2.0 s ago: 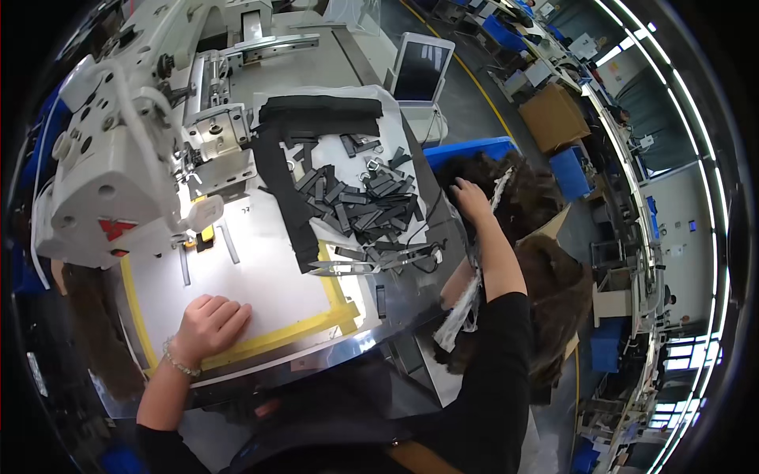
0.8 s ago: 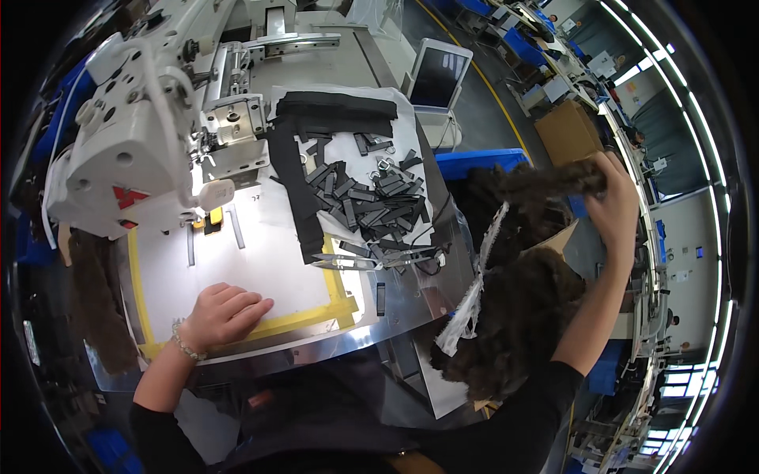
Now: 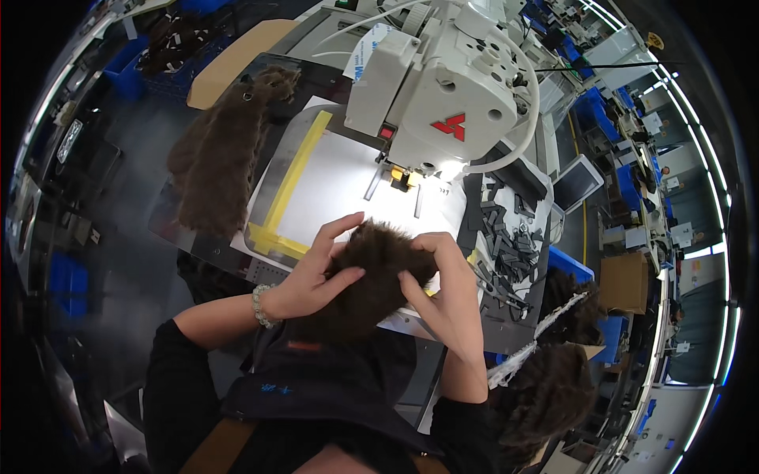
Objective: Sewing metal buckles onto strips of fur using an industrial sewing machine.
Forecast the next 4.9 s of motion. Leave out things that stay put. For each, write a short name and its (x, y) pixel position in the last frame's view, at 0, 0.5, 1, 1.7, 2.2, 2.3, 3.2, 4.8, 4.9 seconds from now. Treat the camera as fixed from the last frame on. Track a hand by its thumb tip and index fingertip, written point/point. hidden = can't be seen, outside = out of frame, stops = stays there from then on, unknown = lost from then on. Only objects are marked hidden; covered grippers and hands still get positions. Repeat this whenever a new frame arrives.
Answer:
brown fur strip with black backing: (365, 282) (349, 270) (350, 281) (367, 290) (383, 302) (371, 297) (364, 286) (367, 265) (367, 267)
left hand: (357, 277)/(360, 220) (342, 258)/(346, 219) (348, 255)/(362, 231) (234, 114)/(234, 86) (312, 251)/(346, 193) (318, 307)/(366, 262) (322, 289)/(367, 283) (389, 226)/(398, 211) (389, 226)/(399, 212)
right hand: (403, 277)/(410, 252) (353, 263)/(382, 222) (366, 265)/(374, 262) (450, 287)/(466, 297) (412, 362)/(418, 351) (389, 365)/(392, 350) (382, 329)/(372, 263) unknown

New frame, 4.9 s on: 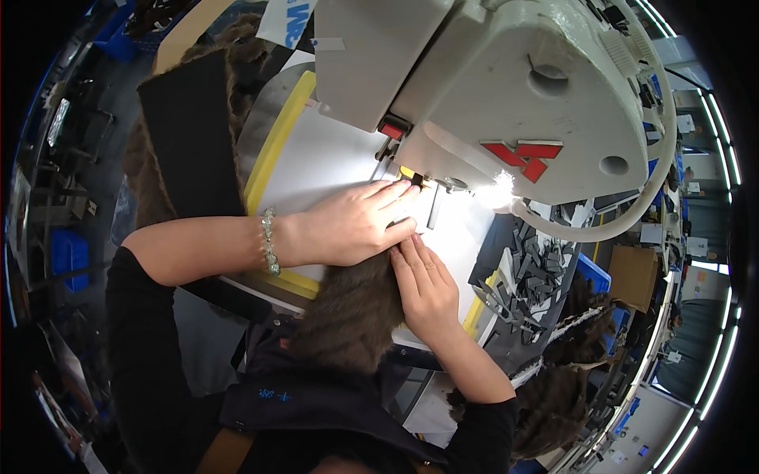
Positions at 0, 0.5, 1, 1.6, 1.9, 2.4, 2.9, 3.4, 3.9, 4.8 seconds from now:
brown fur strip with black backing: (362, 284) (361, 286) (363, 298) (362, 303) (359, 308) (375, 283) (371, 290) (376, 284) (375, 289) (379, 294)
left hand: (394, 234)/(408, 215) (386, 232)/(402, 212) (354, 248)/(381, 228) (369, 256)/(375, 238) (364, 260)/(379, 236) (386, 223)/(401, 205) (374, 235)/(389, 222) (393, 232)/(412, 207) (395, 231)/(415, 212) (376, 248)/(411, 229)
right hand: (402, 274)/(399, 250) (401, 273)/(399, 248) (404, 271)/(399, 252) (395, 268)/(395, 258) (394, 267)/(396, 259) (419, 239)/(420, 225) (410, 256)/(412, 240) (407, 263)/(410, 257) (409, 261)/(409, 252) (414, 261)/(412, 250)

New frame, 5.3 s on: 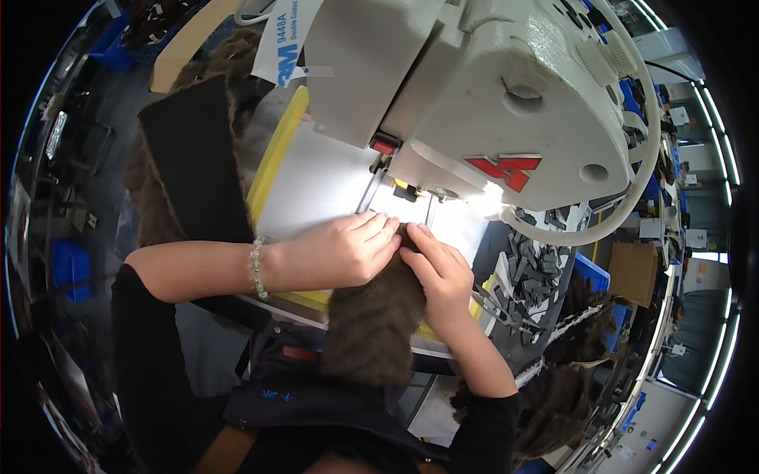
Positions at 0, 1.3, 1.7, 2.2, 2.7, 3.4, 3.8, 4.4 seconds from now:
brown fur strip with black backing: (377, 306) (374, 287) (378, 283) stops
left hand: (375, 253)/(394, 233) (376, 225)/(388, 207) (376, 216)/(384, 203) (378, 210)/(375, 210) (373, 212)/(369, 213) (377, 211)/(373, 215) (377, 212)/(371, 214) (372, 209)/(373, 202)
right hand: (413, 264)/(409, 251) (409, 244)/(412, 232) (416, 230)/(417, 219) (418, 229)/(417, 215) (418, 233)/(418, 219) (422, 238)/(420, 223) (420, 235)/(419, 224) (431, 225)/(429, 210)

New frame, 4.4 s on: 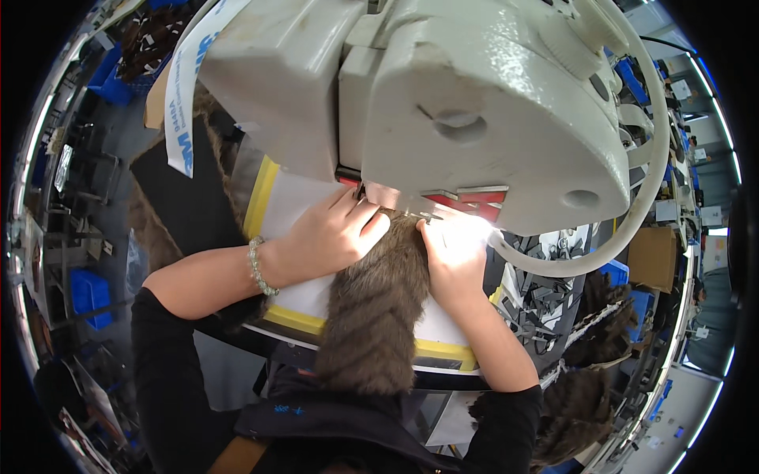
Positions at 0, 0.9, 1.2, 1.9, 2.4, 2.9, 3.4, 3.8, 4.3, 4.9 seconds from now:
brown fur strip with black backing: (377, 301) (376, 302) (376, 301) (370, 305) (368, 309) (362, 309) (366, 306) (371, 301) (374, 311) (374, 309)
left hand: (366, 230)/(366, 223) (368, 230)/(372, 220) (366, 234)/(371, 223) (370, 241)/(369, 230) (423, 250)/(436, 234) (391, 242)/(408, 230) (386, 243)/(411, 233) (353, 258)/(372, 244) (355, 295)/(351, 286) (360, 298)/(355, 293)
right hand: (430, 241)/(426, 226) (426, 250)/(421, 232) (432, 249)/(423, 226) (419, 253)/(418, 233) (419, 270)/(419, 246) (394, 312)/(388, 280) (401, 310)/(398, 279) (413, 316)/(406, 286) (376, 259)/(360, 231) (396, 261)/(380, 237)

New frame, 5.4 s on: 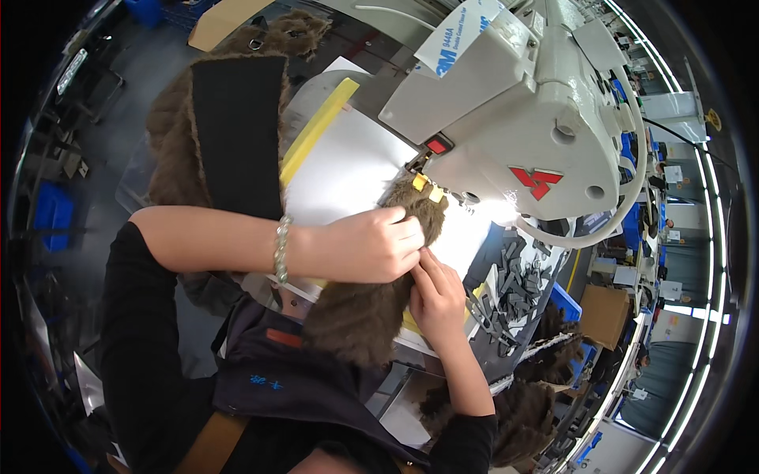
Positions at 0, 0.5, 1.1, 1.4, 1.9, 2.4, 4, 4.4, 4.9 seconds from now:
brown fur strip with black backing: (377, 282) (372, 273) (369, 268) (369, 268) (372, 268) (374, 272) (381, 274) stops
metal buckle with dark tab: hidden hidden hidden hidden hidden hidden (515, 237) (427, 234) (429, 241)
left hand: (393, 255)/(392, 248) (407, 234)/(410, 232) (402, 231)/(415, 228) (395, 225)/(412, 222) (385, 242)/(409, 232) (393, 249)/(412, 241) (398, 274)/(403, 271) (408, 245)/(407, 243) (406, 252)/(413, 253)
right hand: (419, 279)/(414, 257) (408, 284)/(404, 260) (396, 286)/(393, 265) (400, 286)/(392, 265) (523, 261)/(526, 248) (517, 253)/(519, 250) (514, 243)/(517, 246) (429, 239)/(428, 235) (425, 250)/(435, 244)

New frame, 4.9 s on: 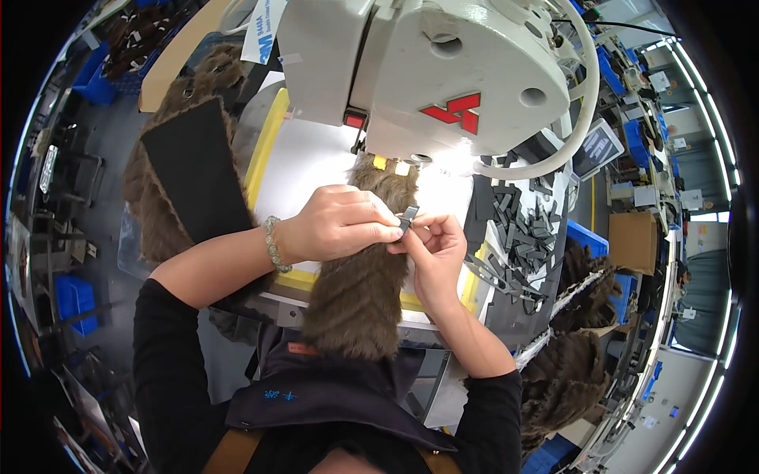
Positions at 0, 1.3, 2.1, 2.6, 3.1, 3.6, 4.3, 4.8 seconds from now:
metal buckle with dark tab: (407, 218) (398, 180) (403, 176) (396, 177) (395, 180) (395, 187) hidden hidden
left hand: (386, 236)/(391, 235) (379, 209)/(382, 166) (382, 209)/(386, 178) (375, 208)/(373, 193) (370, 187)/(387, 167) (368, 189)/(376, 178) (367, 191)/(369, 181) (370, 194)/(370, 182)
right hand: (407, 228)/(415, 219) (401, 190)/(400, 183) (411, 183)/(413, 177) (403, 184)/(405, 177) (401, 185)/(400, 178) (398, 192)/(397, 183) stops

